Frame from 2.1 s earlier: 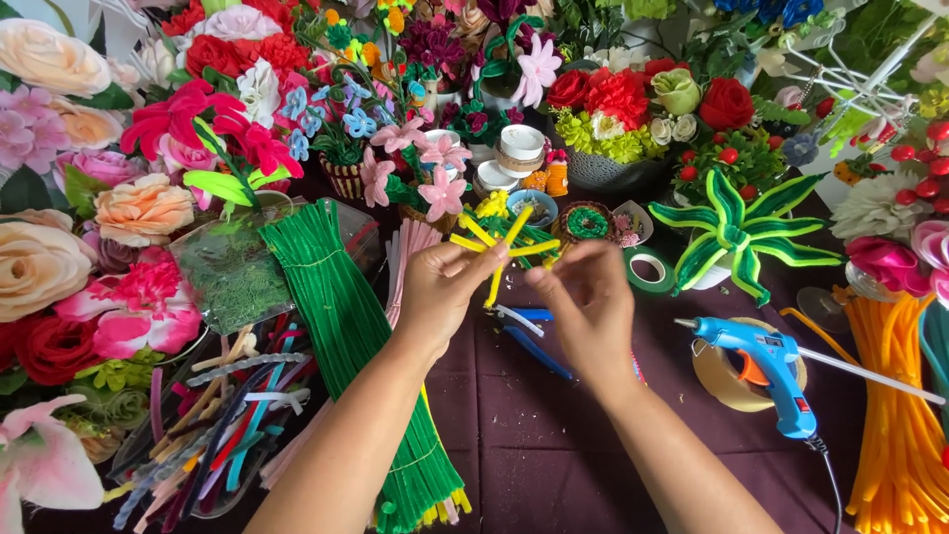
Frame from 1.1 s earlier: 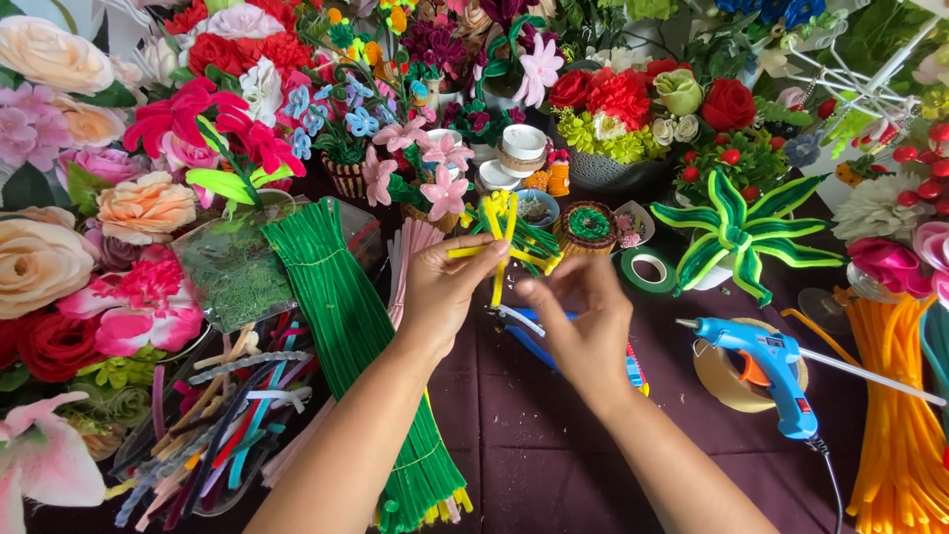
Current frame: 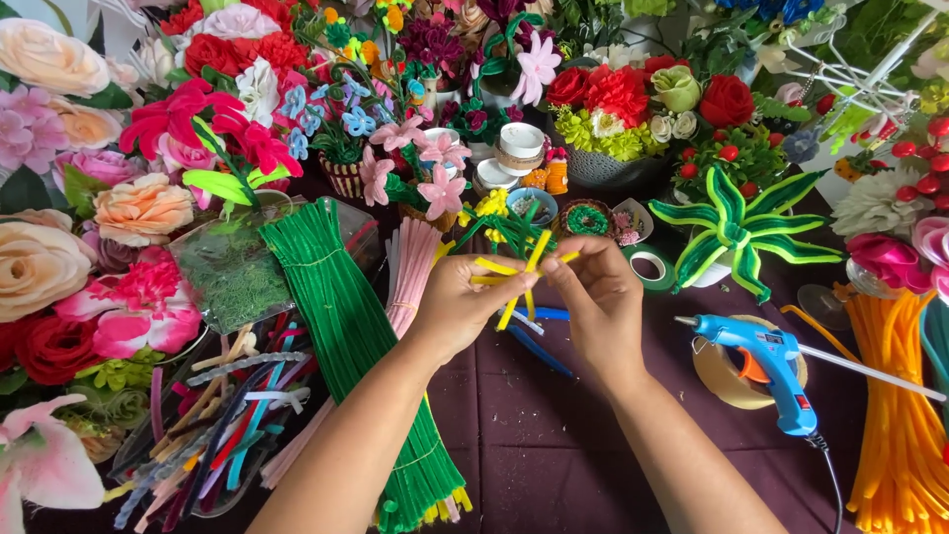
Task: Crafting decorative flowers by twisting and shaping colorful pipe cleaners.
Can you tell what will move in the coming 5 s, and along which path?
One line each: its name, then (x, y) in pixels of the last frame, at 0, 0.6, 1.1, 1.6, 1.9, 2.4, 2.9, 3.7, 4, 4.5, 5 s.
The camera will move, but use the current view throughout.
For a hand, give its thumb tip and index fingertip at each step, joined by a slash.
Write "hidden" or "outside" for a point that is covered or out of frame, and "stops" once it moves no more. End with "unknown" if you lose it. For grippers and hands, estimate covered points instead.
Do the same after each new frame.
yellow pipe cleaner flower with green stem: (528, 274) (512, 295) (530, 283) (514, 258) (513, 256) (508, 255) (501, 252) (511, 255) (513, 257) (515, 261) (506, 250)
left hand: (534, 284)/(532, 267) (529, 309)/(520, 316) (534, 286)/(533, 296) (522, 261)/(526, 260) (523, 261)/(527, 260) (521, 253)/(523, 257) (511, 251)/(509, 246) (520, 256)/(519, 251) (520, 257)/(519, 255) (523, 260)/(521, 255) (512, 254)/(511, 248)
right hand: (543, 262)/(554, 247) (512, 293)/(516, 284) (541, 255)/(542, 251) (503, 291)/(519, 287) (515, 287)/(524, 289) (522, 283)/(517, 276) (518, 278)/(515, 275) (507, 280)/(504, 287) (551, 255)/(565, 229) (529, 269)/(534, 275) (553, 260)/(571, 254)

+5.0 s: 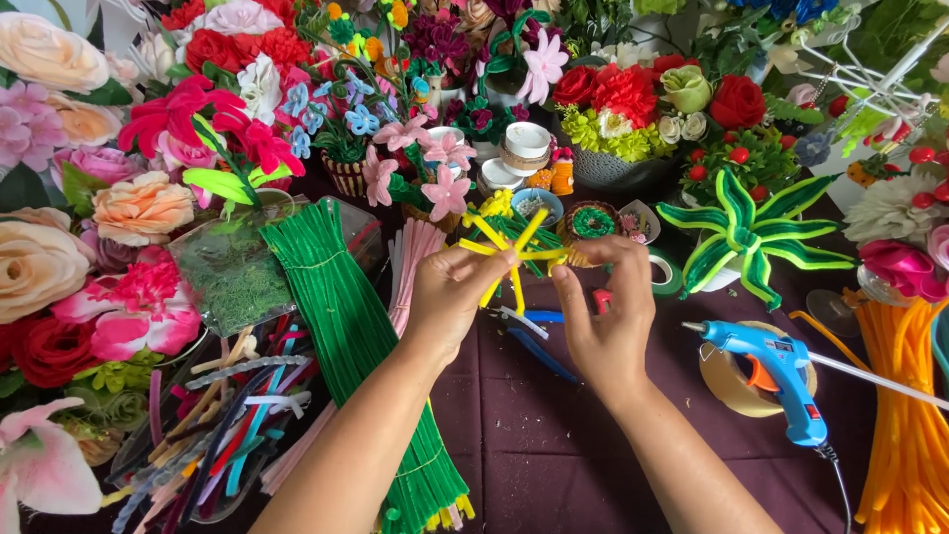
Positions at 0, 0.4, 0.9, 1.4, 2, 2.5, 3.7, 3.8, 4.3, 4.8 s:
yellow pipe cleaner flower with green stem: (512, 254) (501, 245) (496, 242) (535, 291) (540, 284) (531, 294) (500, 244) (498, 243) (497, 238) (523, 265)
left hand: (518, 257)/(517, 250) (497, 244)/(500, 247) (506, 245)/(502, 237) (545, 305)/(538, 310) (545, 292)/(547, 272) (545, 307)/(541, 305) (507, 245)/(497, 233) (503, 244)/(494, 231) (498, 239)/(490, 226) (526, 263)/(520, 268)
right hand: (560, 264)/(579, 259) (507, 293)/(524, 297) (528, 286)/(529, 299) (537, 291)/(551, 248) (553, 267)/(561, 261) (529, 287)/(533, 289) (513, 285)/(518, 296) (508, 287)/(524, 313) (509, 290)/(507, 293) (553, 284)/(542, 273)

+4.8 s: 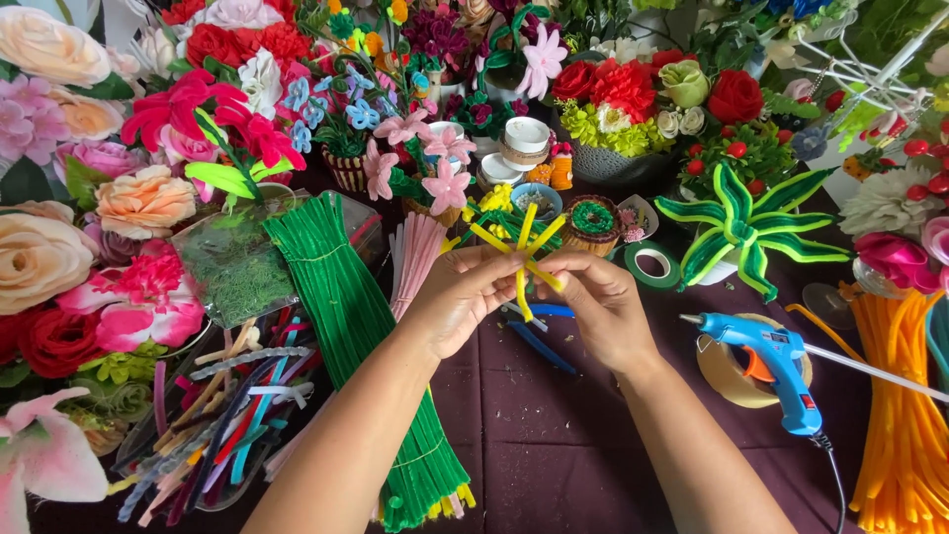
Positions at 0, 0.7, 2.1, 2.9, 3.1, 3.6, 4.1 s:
left hand: (526, 255)/(520, 261) (536, 257)/(540, 258) (537, 260)/(539, 265) (540, 267)/(544, 257) (541, 272)/(546, 260) (542, 278)/(547, 269) (536, 270)/(540, 267)

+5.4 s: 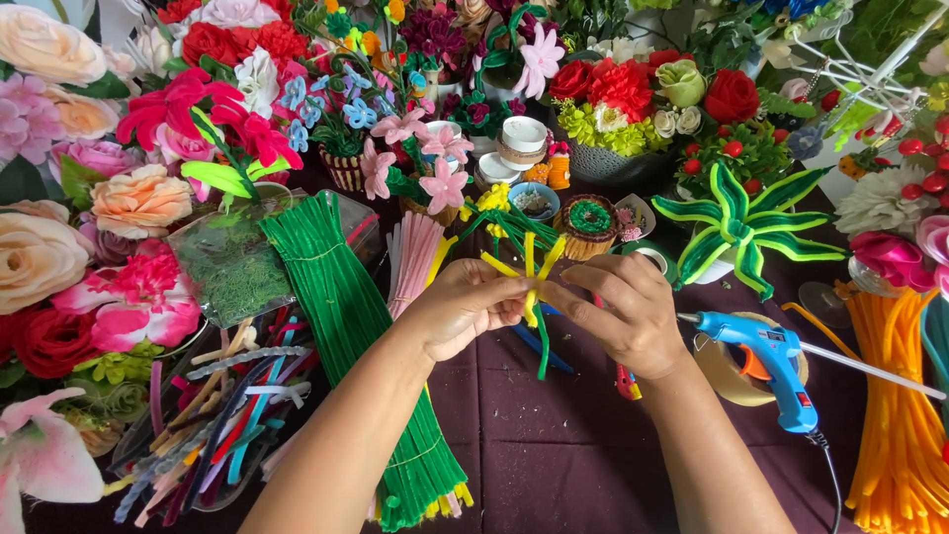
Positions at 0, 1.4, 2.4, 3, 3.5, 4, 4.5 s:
yellow pipe cleaner flower with green stem: (532, 282) (529, 263) (514, 255) (499, 244) (519, 261) (530, 261) (534, 267)
left hand: (531, 285)/(529, 294) (533, 269)/(534, 268) (528, 255)/(525, 246) (504, 246)/(501, 236) (522, 262)/(522, 258) (530, 258)/(533, 254) (544, 278)/(542, 265)
right hand: (556, 292)/(544, 292) (566, 251)/(549, 246) (544, 262)/(559, 278) (566, 262)/(552, 239) (535, 294)/(520, 285) (544, 276)/(546, 280) (548, 284)/(549, 282)

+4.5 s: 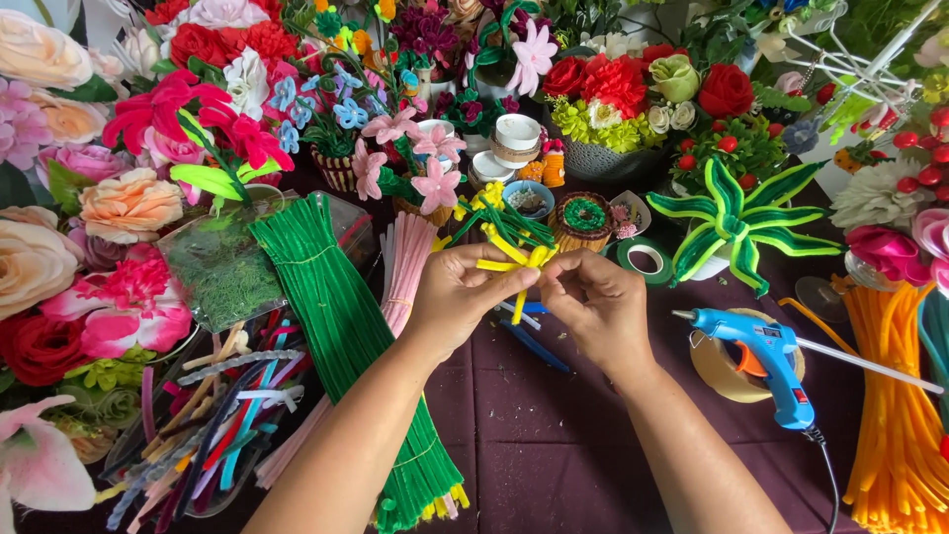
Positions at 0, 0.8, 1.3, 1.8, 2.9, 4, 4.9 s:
yellow pipe cleaner flower with green stem: (528, 266) (529, 261) (527, 263) (527, 266) (523, 277) (529, 260) (512, 248)
left hand: (538, 277)/(535, 263) (536, 265)/(539, 258) (532, 269)/(533, 266) (533, 273)/(536, 262) (524, 280)/(527, 269) (534, 274)/(535, 255) (511, 253)/(511, 239)
right hand: (542, 282)/(542, 280) (537, 269)/(548, 269) (540, 270)/(542, 269) (540, 269)/(540, 271) (553, 285)/(540, 282) (546, 257)/(547, 274) (518, 275)/(524, 266)

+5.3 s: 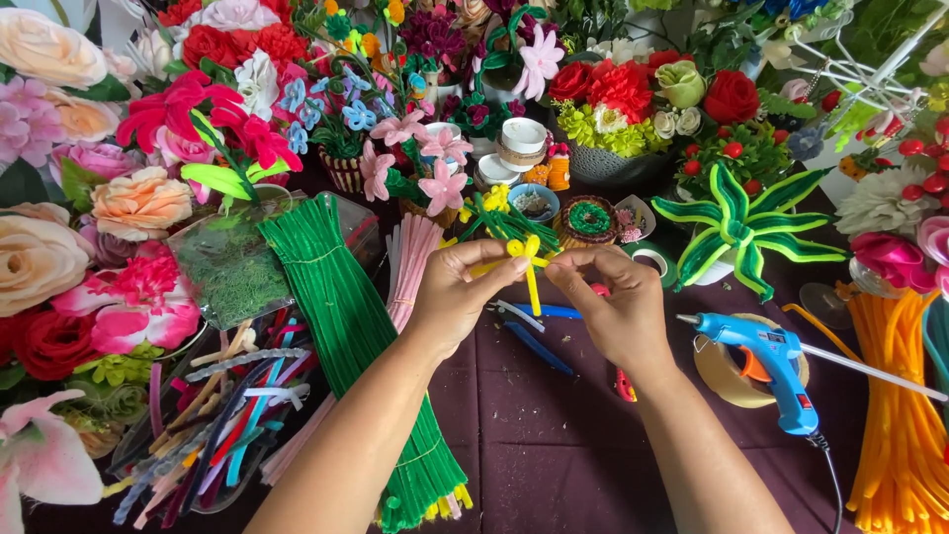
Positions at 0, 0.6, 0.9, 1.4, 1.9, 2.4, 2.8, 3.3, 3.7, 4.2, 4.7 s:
yellow pipe cleaner flower with green stem: (526, 257) (526, 261) (527, 262) (534, 260) (539, 265) (537, 265) (534, 269) (536, 269) (529, 267) (540, 276) (532, 276)
left hand: (530, 263)/(529, 252) (522, 261)/(531, 255) (526, 261)/(535, 257) (533, 262)/(540, 251) (540, 267)/(546, 261) (540, 268)/(547, 258) (544, 274)/(549, 271) (541, 275)/(540, 277) (530, 265)/(532, 274) (539, 279)/(540, 285) (530, 278)/(529, 285)
right hand: (548, 271)/(552, 267) (557, 296)/(535, 283) (551, 304)/(534, 292) (553, 290)/(550, 285) (542, 277)/(552, 278) (548, 274)/(551, 274) (550, 270)/(557, 267) (547, 270)/(559, 278) (543, 273)/(552, 271) (548, 278)/(547, 292) (552, 276)/(540, 275)

